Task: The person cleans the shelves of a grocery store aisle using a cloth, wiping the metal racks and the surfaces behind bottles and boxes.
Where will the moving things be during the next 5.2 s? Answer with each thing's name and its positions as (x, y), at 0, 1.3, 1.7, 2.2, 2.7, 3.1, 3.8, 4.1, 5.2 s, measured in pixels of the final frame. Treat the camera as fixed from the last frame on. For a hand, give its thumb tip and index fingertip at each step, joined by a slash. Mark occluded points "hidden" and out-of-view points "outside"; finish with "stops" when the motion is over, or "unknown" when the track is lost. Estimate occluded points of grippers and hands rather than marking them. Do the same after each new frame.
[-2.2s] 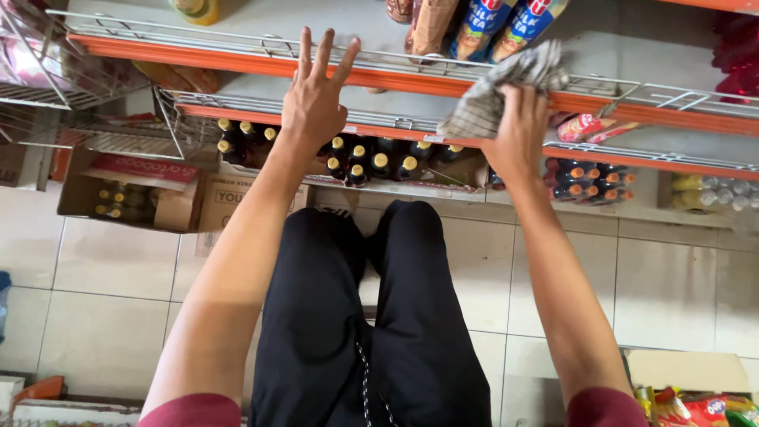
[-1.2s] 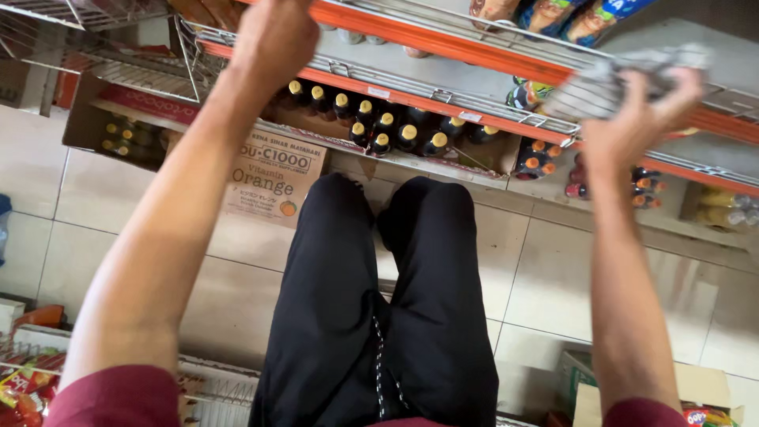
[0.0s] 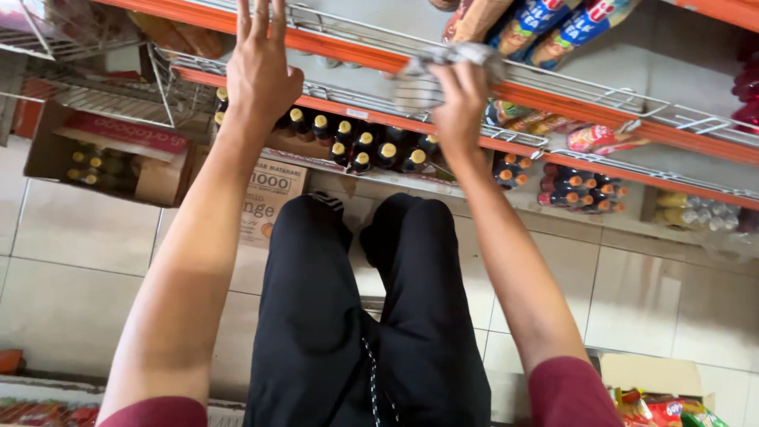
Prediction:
grey checkered cloth: (441, 74) (388, 57) (386, 53) outside (391, 11) (395, 2) outside outside outside
left hand: (288, 68)/outside (274, 72)/outside (289, 78)/outside (376, 27)/outside outside (417, 43)/(398, 24) outside/(334, 2) (404, 34)/(384, 34) (394, 39)/(398, 11)
right hand: (444, 79)/(438, 68) (391, 60)/(375, 51) (370, 56)/(365, 50) (368, 58)/outside (411, 113)/(419, 94) (417, 127)/(421, 113) (440, 103)/(446, 81) (410, 107)/(414, 86) (435, 144)/(441, 124)

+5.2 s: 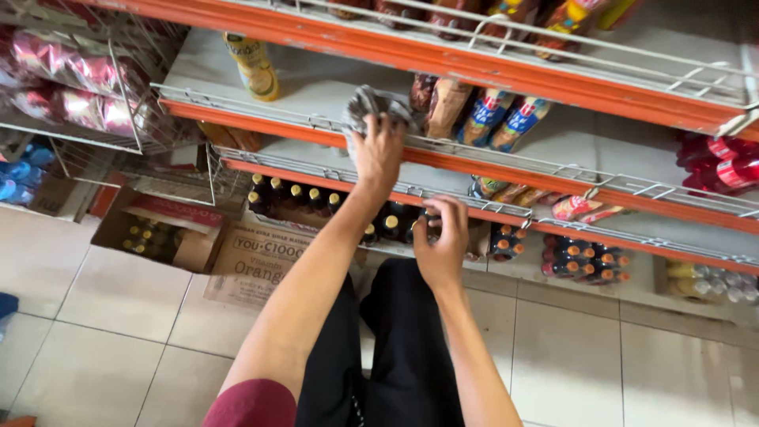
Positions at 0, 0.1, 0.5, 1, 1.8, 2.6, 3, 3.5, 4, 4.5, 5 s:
grey checkered cloth: (377, 110) (380, 109) (346, 116) (372, 123) (381, 138) (162, 96) (213, 112) (235, 114) (236, 78) (181, 87) (149, 85)
left hand: (394, 141)/(397, 122) (397, 160)/(402, 120) (344, 140)/(357, 109) (272, 146)/(280, 98) (267, 157)/(276, 106) (186, 111)/(127, 86) (218, 138)/(199, 120) (255, 152)/(221, 110) (244, 101)/(242, 92) (219, 99)/(219, 88) (161, 122)/(155, 79)
right hand: (422, 220)/(426, 204) (428, 224)/(433, 208) (428, 204)/(435, 186) (347, 139)/(352, 117) (377, 164)/(380, 122) (298, 136)/(294, 109) (305, 152)/(297, 127) (285, 148)/(275, 126) (294, 140)/(288, 118) (303, 138)/(298, 121) (344, 147)/(338, 137)

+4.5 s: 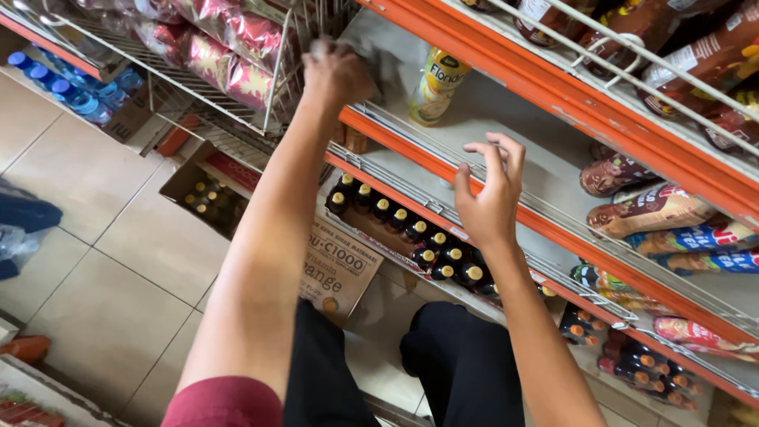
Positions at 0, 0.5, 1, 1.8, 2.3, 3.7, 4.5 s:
grey checkered cloth: (338, 59) (322, 52) (455, 159) (575, 252) (616, 269) (565, 243) (577, 310)
left hand: (370, 85)/(370, 72) (314, 91)/(329, 47) (447, 195)/(458, 181) (545, 284)/(561, 285) (496, 223)/(538, 182) (494, 228)/(536, 178) (457, 274)/(482, 235)
right hand: (463, 167)/(468, 150) (510, 197)/(511, 185) (511, 250)/(515, 243) (569, 268)/(591, 254) (592, 277)/(633, 279) (560, 258)/(574, 247) (569, 311)/(583, 317)

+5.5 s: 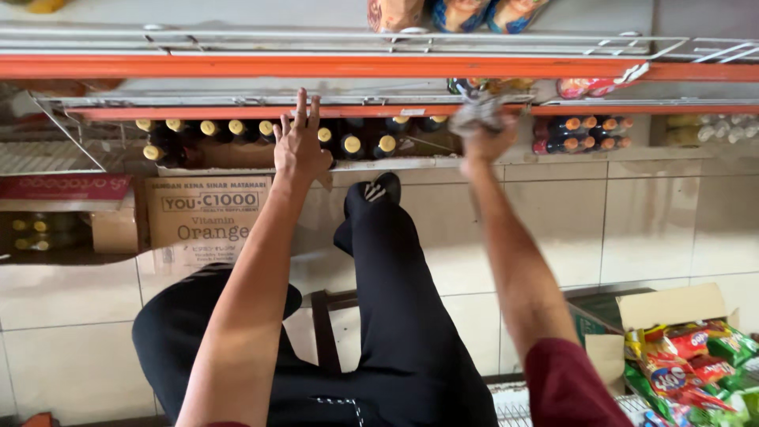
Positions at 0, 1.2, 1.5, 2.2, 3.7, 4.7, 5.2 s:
grey checkered cloth: (478, 115) (374, 107) (309, 100) (214, 119) (116, 119) (465, 134) (436, 127)
left hand: (320, 155)/(314, 95) (216, 144)/(204, 88) (188, 146)/(170, 89) (186, 190)/(185, 181) (187, 195)/(187, 185) (275, 163)/(275, 144) (350, 143)/(345, 99)
right hand: (477, 123)/(498, 110) (368, 117)/(390, 105) (302, 124)/(308, 105) (232, 136)/(204, 119) (142, 128)/(129, 129) (479, 167)/(460, 152) (433, 143)/(437, 116)

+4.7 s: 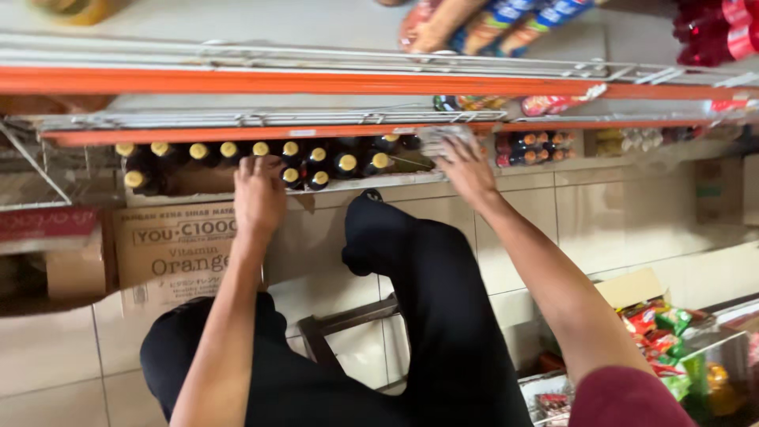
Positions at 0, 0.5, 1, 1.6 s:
grey checkered cloth: (445, 142) (419, 136) (414, 178) (349, 262)
left hand: (277, 176)/(276, 157) (346, 154)/(340, 112) (405, 182)/(392, 167) (345, 289)/(326, 230)
right hand: (460, 171)/(441, 159) (417, 151)/(419, 126) (459, 175)/(451, 152) (384, 238)/(376, 211)

